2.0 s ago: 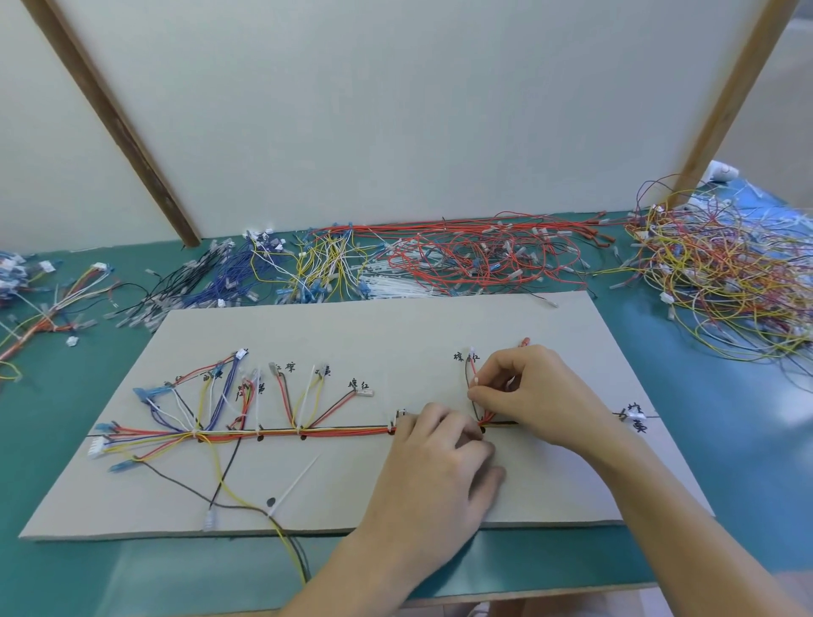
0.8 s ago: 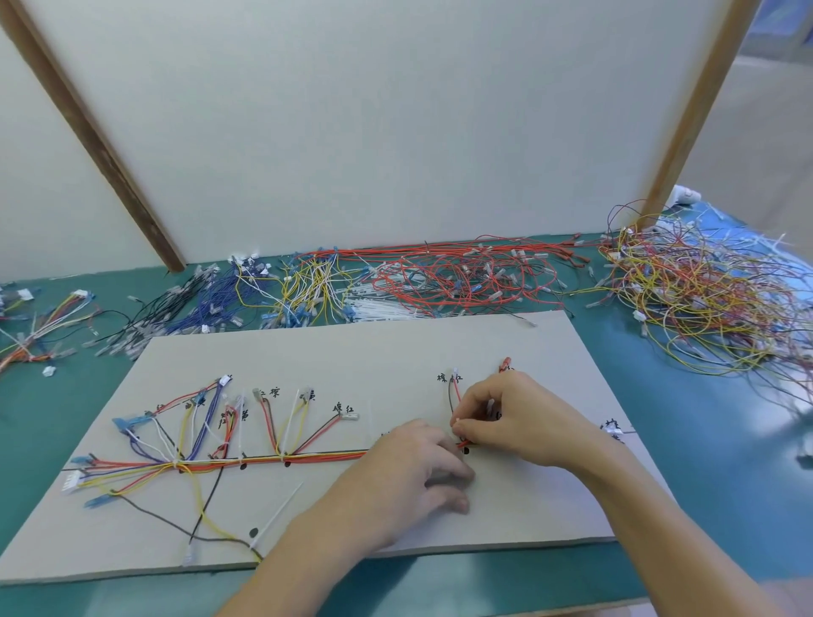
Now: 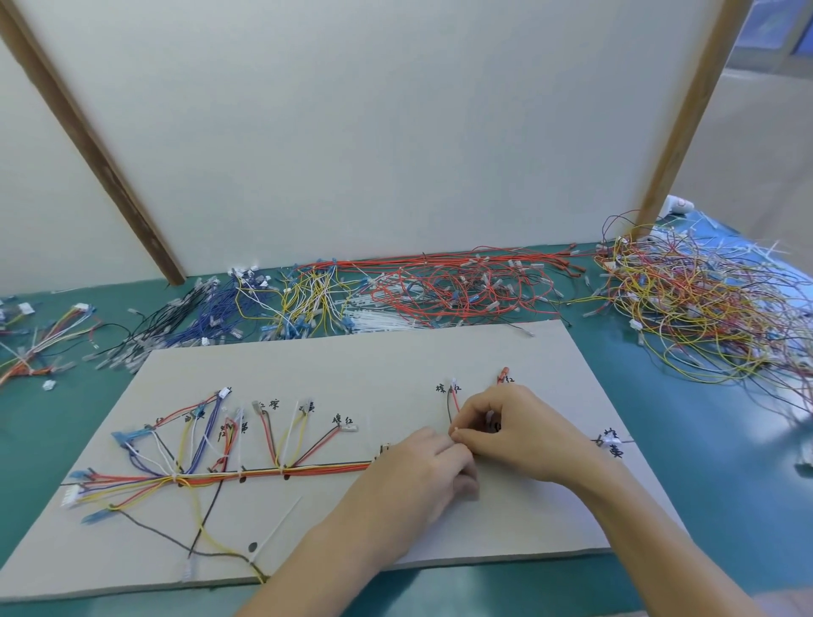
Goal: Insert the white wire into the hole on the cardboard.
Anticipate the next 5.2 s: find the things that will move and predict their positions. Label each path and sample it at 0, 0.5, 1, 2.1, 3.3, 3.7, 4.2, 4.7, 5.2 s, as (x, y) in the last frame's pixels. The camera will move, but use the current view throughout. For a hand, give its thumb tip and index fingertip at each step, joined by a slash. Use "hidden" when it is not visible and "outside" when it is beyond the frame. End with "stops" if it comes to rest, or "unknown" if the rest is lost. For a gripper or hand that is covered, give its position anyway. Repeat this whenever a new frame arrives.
white zip tie: (453, 440) (454, 425) (458, 427) (458, 429) (462, 421) (458, 425) (465, 428) stops
left hand: (476, 472)/(471, 477) (460, 439)/(447, 433) (460, 438)/(465, 429) (458, 433)/(460, 411) (466, 437)/(459, 452) (461, 424)/(461, 436) (463, 446)/(462, 449) (462, 447)/(461, 453) (462, 448)/(456, 456)
right hand: (459, 434)/(457, 443) (461, 432)/(452, 422) (462, 428)/(455, 421) (465, 430)/(454, 426) (486, 411)/(480, 421) (456, 409)/(456, 423) (472, 394)/(461, 408) (450, 393)/(449, 404) (457, 396)/(454, 404)

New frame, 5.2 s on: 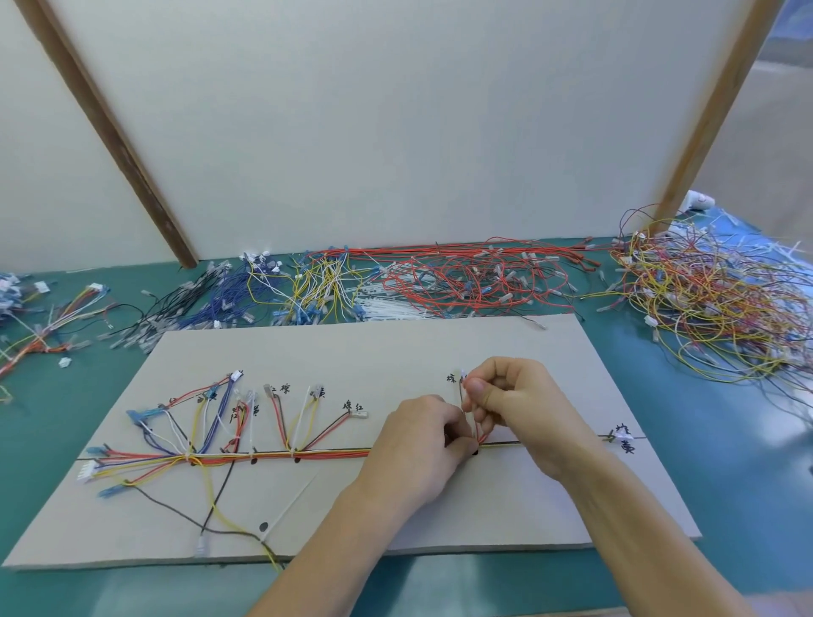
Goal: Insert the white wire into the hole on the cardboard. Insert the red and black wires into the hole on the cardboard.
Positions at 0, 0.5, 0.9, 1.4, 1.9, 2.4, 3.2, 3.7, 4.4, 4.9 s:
multicolored wire harness: (296, 454) (295, 454) (284, 453) (327, 454) (307, 454) (326, 454) (333, 453) (299, 454) (300, 453) (337, 454)
white zip tie: (475, 422) (470, 418) (470, 418) (470, 418) (470, 418) (470, 418) (475, 448) (486, 479) (490, 488) (454, 416)
left hand: (472, 438)/(467, 445) (454, 369)/(468, 349) (454, 376)/(469, 369) (446, 362)/(461, 371) (444, 359)/(457, 366) (467, 364)/(475, 361) (467, 369)/(478, 369) (503, 446)/(506, 384) (497, 416)/(513, 373) (396, 382)/(396, 345)
right hand: (469, 386)/(466, 394) (513, 372)/(499, 368) (522, 359)/(512, 360) (505, 416)/(498, 403) (505, 406)/(492, 400) (492, 407)/(483, 396) (601, 439)/(601, 442) (599, 436)/(597, 440) (528, 406)/(533, 404) (472, 408)/(459, 405)

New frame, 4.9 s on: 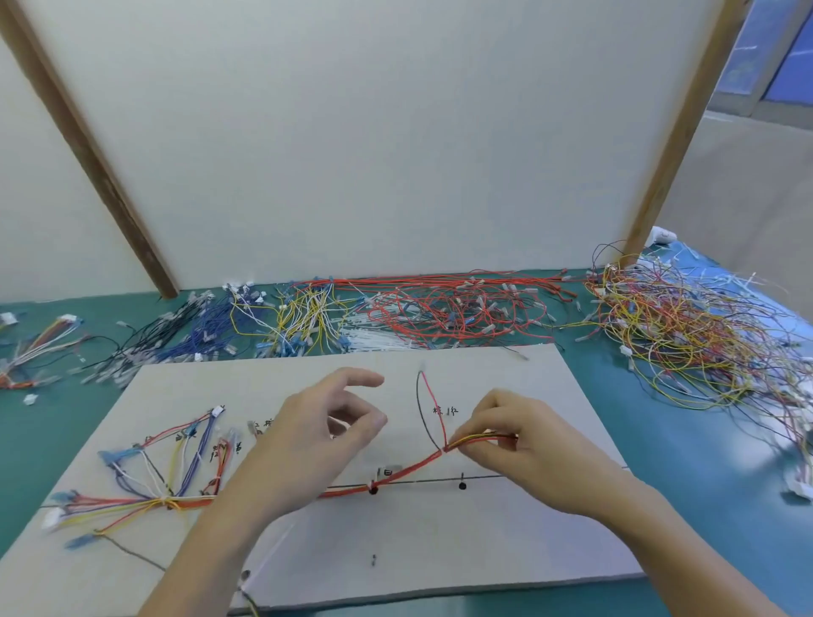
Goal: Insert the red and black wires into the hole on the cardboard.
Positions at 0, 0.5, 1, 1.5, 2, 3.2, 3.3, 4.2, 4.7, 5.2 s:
multicolored wire harness: (324, 494) (242, 499) (256, 498) (297, 501) (313, 502) (323, 506) (319, 505) (290, 494) (280, 495) (288, 492)
white zip tie: (443, 452) (413, 405) (419, 423) (450, 495) (470, 577) (475, 579) (476, 577) (454, 488) hidden hidden
left hand: (385, 417)/(385, 380) (359, 462)/(367, 443) (331, 482)/(329, 462) (324, 499)/(307, 483) (313, 442)/(319, 437) (322, 429)/(325, 436) (322, 431)/(326, 438) (283, 437)/(290, 449) (190, 398)/(201, 383) (232, 436)/(237, 426)
right hand: (460, 442)/(447, 440) (435, 401)/(420, 402) (360, 402)/(333, 409) (333, 445)/(320, 442) (344, 439)/(327, 434) (344, 445)/(323, 446) (344, 444)/(324, 446) (311, 420)/(305, 425) (268, 413)/(264, 419) (252, 420)/(251, 427)

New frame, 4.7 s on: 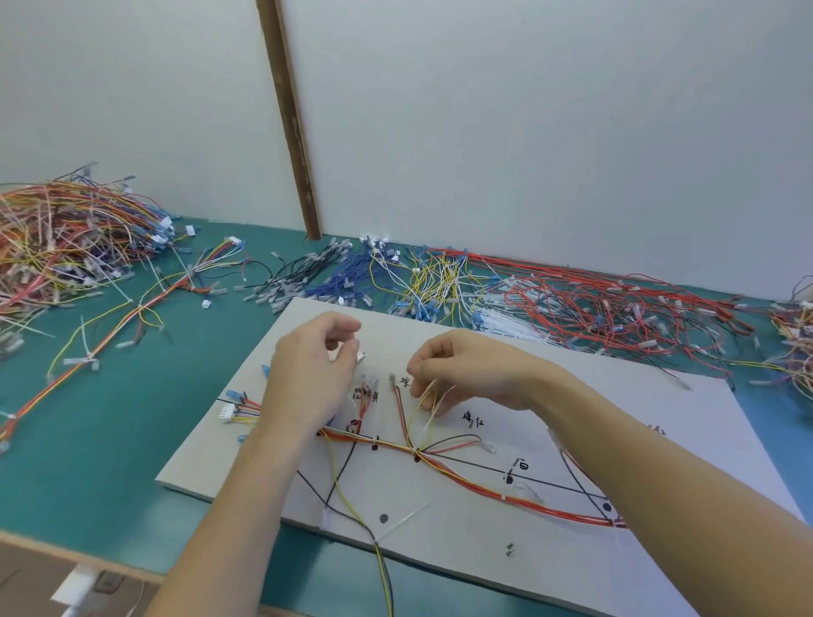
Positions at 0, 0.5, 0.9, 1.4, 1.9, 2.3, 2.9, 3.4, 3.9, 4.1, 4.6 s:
multicolored wire harness: (417, 453) (418, 451) (416, 455) (411, 467) stops
left hand: (352, 339)/(363, 328) (374, 383)/(377, 374) (376, 381)/(375, 384) (352, 336)/(359, 343) (353, 367)/(350, 357) (358, 347)/(341, 361) (336, 362)/(338, 359) (333, 361)/(336, 356) (287, 322)/(292, 318) (289, 360)/(300, 363) (250, 368)/(270, 372)
right hand: (417, 372)/(411, 377) (395, 373)/(394, 380) (402, 370)/(392, 376) (347, 397)/(371, 401) (372, 350)/(362, 348) (358, 355)/(357, 351) (369, 353)/(352, 348) (338, 354)/(336, 360) (325, 348)/(313, 341) (327, 356)/(310, 356) (283, 374)/(315, 381)

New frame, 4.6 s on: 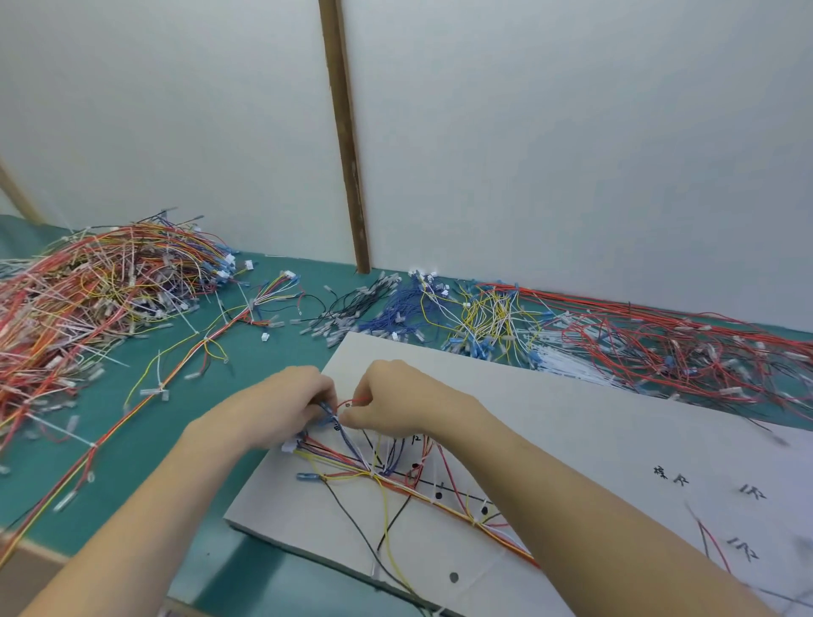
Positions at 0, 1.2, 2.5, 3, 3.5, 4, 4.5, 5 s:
multicolored wire harness: (475, 522) (420, 497) (569, 477) (660, 390) (723, 291) (695, 300) (683, 293) (654, 285)
white zip tie: hidden hidden hidden hidden (789, 594) (688, 529) (662, 500) outside
left hand: (311, 405)/(329, 409) (292, 407)/(313, 395) (521, 349)/(522, 362) (638, 206)/(648, 226) (698, 102)/(705, 125) (671, 120)/(702, 141) (644, 120)/(668, 140) (668, 49)/(600, 132)
right hand: (345, 413)/(377, 421) (328, 452)/(332, 456) (520, 287)/(530, 270) (672, 514)/(653, 474) (743, 488)/(705, 485) (708, 445)/(644, 415) (686, 427)/(632, 409) (745, 413)/(739, 429)

